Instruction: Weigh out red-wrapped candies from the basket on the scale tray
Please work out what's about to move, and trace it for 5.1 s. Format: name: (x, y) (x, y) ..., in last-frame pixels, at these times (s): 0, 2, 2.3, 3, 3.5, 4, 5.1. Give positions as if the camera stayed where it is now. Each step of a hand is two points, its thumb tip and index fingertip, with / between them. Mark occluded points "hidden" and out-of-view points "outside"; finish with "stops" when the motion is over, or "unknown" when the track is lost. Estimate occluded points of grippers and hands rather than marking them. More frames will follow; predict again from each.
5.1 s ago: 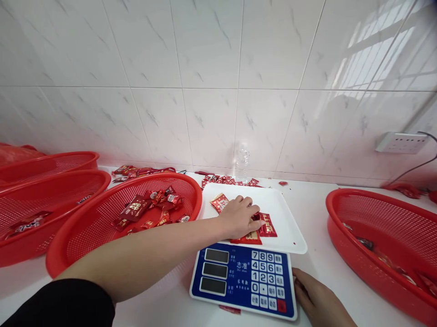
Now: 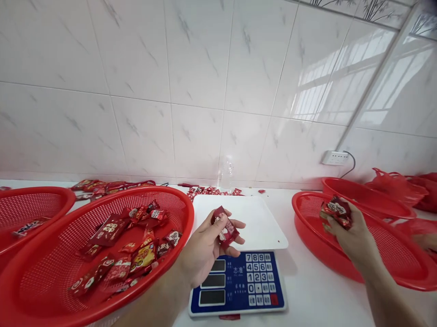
dark red candy packet: (225, 228) (300, 197) (298, 215) (289, 219) (291, 221) (293, 220) (294, 216)
bunch of small red and orange candies: hidden hidden hidden hidden (173, 241) (196, 206) (237, 228)
left hand: (227, 216)/(232, 216) (160, 266)/(172, 242) (157, 260)/(149, 257) (168, 268)/(178, 226) (168, 252)/(174, 247) (207, 205)/(205, 199) (168, 243)/(174, 233)
right hand: (327, 215)/(339, 201) (306, 190)/(296, 189) (297, 191)/(291, 188) (289, 196)/(284, 194) (287, 195)/(283, 193) (293, 193)/(288, 192) (294, 191)/(290, 189)

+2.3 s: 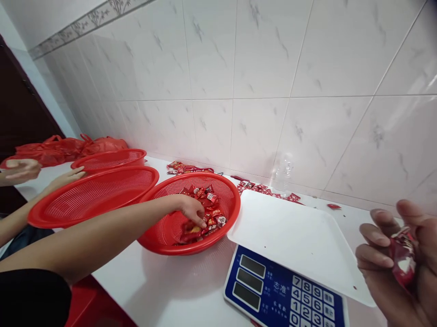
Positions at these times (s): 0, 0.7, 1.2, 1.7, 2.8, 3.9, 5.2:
dark red candy packet: (404, 258) (381, 256) (384, 261) (391, 262) (394, 256) (399, 252) (294, 225)
bunch of small red and orange candies: hidden hidden (220, 217) (241, 194) (284, 231) (284, 231) (282, 227)
handful of red candy packets: hidden hidden hidden hidden (221, 212) (221, 185) (264, 224)
left hand: (207, 227)/(202, 222) (213, 237)/(226, 207) (215, 225)/(220, 223) (252, 195)/(251, 189) (217, 217)/(222, 211) (232, 188)/(232, 184) (271, 240)/(281, 216)
right hand: (414, 218)/(398, 210) (389, 221)/(378, 214) (386, 218)/(375, 212) (402, 219)/(388, 214) (408, 216)/(395, 210) (421, 212)/(403, 205) (306, 235)/(292, 216)

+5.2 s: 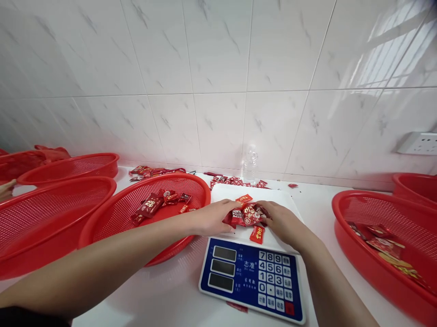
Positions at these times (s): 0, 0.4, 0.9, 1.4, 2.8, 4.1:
dark red candy packet: (258, 213) (257, 211) (235, 239) (228, 266) (323, 197) (332, 197)
bunch of small red and orange candies: (249, 216) (246, 213) (246, 213) (246, 213) (252, 211) (275, 216)
left hand: (236, 231)/(245, 206) (234, 263)/(248, 256) (229, 288)/(238, 279) (226, 267)/(236, 274) (263, 227)/(252, 196) (284, 224)/(280, 213)
right hand: (268, 218)/(256, 205) (266, 216)/(253, 202) (247, 248)/(230, 239) (258, 230)/(255, 239) (315, 202)/(305, 178) (319, 199)/(315, 174)

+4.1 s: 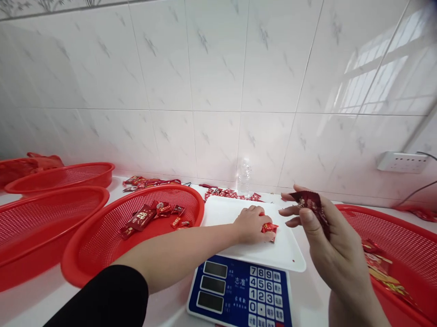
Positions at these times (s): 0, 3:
red plastic mesh basket: (135, 232) (122, 267)
dark red candy packet: (311, 209) (267, 226)
left hand: (277, 238)/(273, 227) (105, 204)/(100, 203)
right hand: (300, 211)/(297, 188) (255, 236)/(253, 215)

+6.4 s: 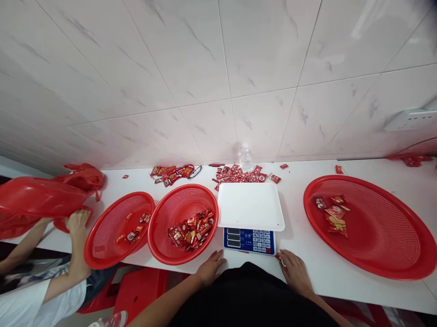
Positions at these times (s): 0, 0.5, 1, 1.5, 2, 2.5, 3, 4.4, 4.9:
dark red candy packet: (280, 260) (289, 260) (263, 257) (253, 220) (248, 213) stops
handful of dark red candies: hidden hidden hidden hidden hidden hidden hidden (193, 215) (204, 218)
right hand: (282, 264)/(278, 255) (279, 261)/(280, 251) (246, 259)/(251, 251) (245, 238)/(243, 232) outside/(276, 325) (298, 321)/(296, 323) (298, 313)/(284, 292) (244, 263)/(241, 242) (218, 238)/(218, 233)

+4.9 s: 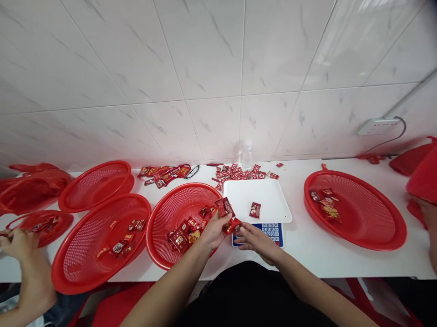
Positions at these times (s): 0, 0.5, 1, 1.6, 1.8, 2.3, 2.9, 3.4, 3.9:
handful of dark red candies: (224, 210) (230, 216) (246, 227) (257, 211) (263, 209) (252, 203) stops
small orange-red candy: (234, 224) (253, 226) (265, 199) stops
small red candy: hidden hidden hidden (239, 204) (242, 200) (235, 210) (245, 226) (261, 212) (261, 212)
left hand: (231, 215)/(229, 212) (238, 224)/(234, 220) (252, 236)/(250, 229) (247, 211)/(245, 209) (246, 206)/(244, 201) (238, 211)/(236, 204) (245, 224)/(242, 223) unknown
right hand: (241, 230)/(235, 227) (254, 226)/(252, 224) (247, 227)/(243, 223) (259, 207)/(256, 207) (265, 206)/(262, 205) (262, 201)/(259, 200) (244, 223)/(245, 226) (265, 212)/(262, 213) (264, 231)/(260, 229)

